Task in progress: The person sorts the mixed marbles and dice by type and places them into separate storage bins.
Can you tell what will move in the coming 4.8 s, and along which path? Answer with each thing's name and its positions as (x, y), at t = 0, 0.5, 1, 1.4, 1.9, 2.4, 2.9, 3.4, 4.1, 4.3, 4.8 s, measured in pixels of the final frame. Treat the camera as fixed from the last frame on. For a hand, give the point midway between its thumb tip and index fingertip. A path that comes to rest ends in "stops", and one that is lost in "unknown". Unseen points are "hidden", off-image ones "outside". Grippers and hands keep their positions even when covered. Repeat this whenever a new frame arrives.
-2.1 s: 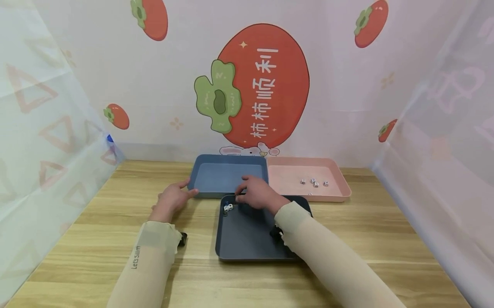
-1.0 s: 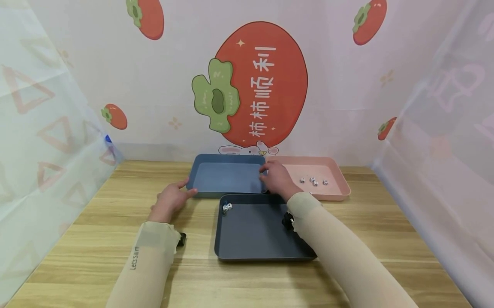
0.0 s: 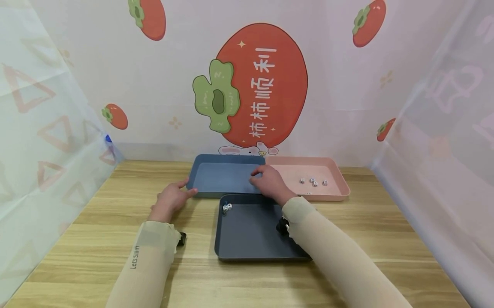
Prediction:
greenish glass marble: (225, 212) (225, 212) (225, 212) hidden hidden hidden (228, 208) (243, 179) (257, 171) (258, 171) hidden
right hand: (250, 178) (232, 202) (227, 215) (225, 217) (224, 217) (225, 218) (223, 215) (242, 181) (256, 173) (258, 172) (262, 167)

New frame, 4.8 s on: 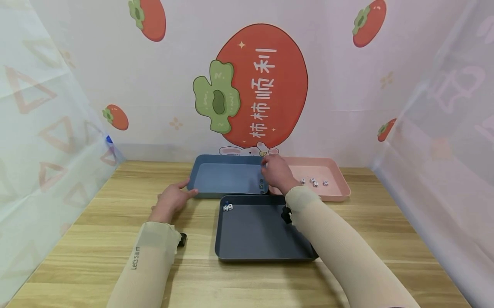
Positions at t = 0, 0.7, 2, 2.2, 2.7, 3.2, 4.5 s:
white die: (230, 206) (230, 206) (232, 209) (233, 210) (235, 210) (235, 209) (300, 171)
right hand: (262, 167) (251, 171) (233, 211) (233, 212) (233, 213) (234, 212) (302, 173)

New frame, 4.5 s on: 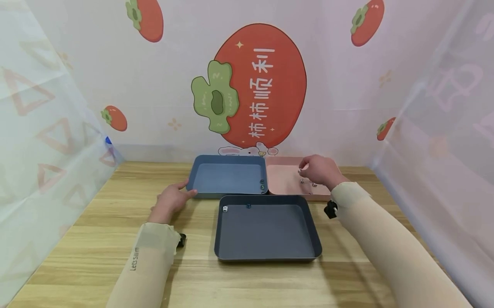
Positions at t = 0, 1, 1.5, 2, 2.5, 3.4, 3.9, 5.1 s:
white die: (299, 170) (309, 184) stops
blue glass marble: (249, 205) (249, 205) (249, 205) (249, 205) (249, 205) (247, 203) hidden (261, 184)
right hand: (301, 173) (309, 175) (282, 159) (246, 192) (251, 207) (246, 205) (256, 175) (260, 171)

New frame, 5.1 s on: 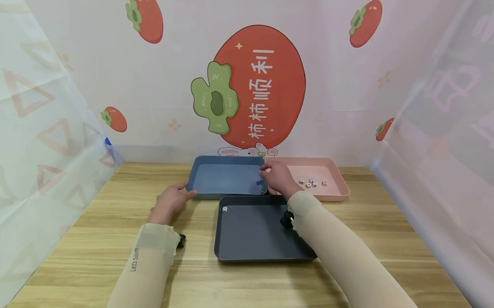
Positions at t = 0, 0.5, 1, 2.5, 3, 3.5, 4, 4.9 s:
white die: (225, 209) (225, 209) (225, 209) (235, 212) (235, 211) (247, 183) (299, 163) (308, 176)
right hand: (259, 172) (244, 184) (228, 203) (234, 213) (234, 214) (248, 187) (300, 165) (312, 168)

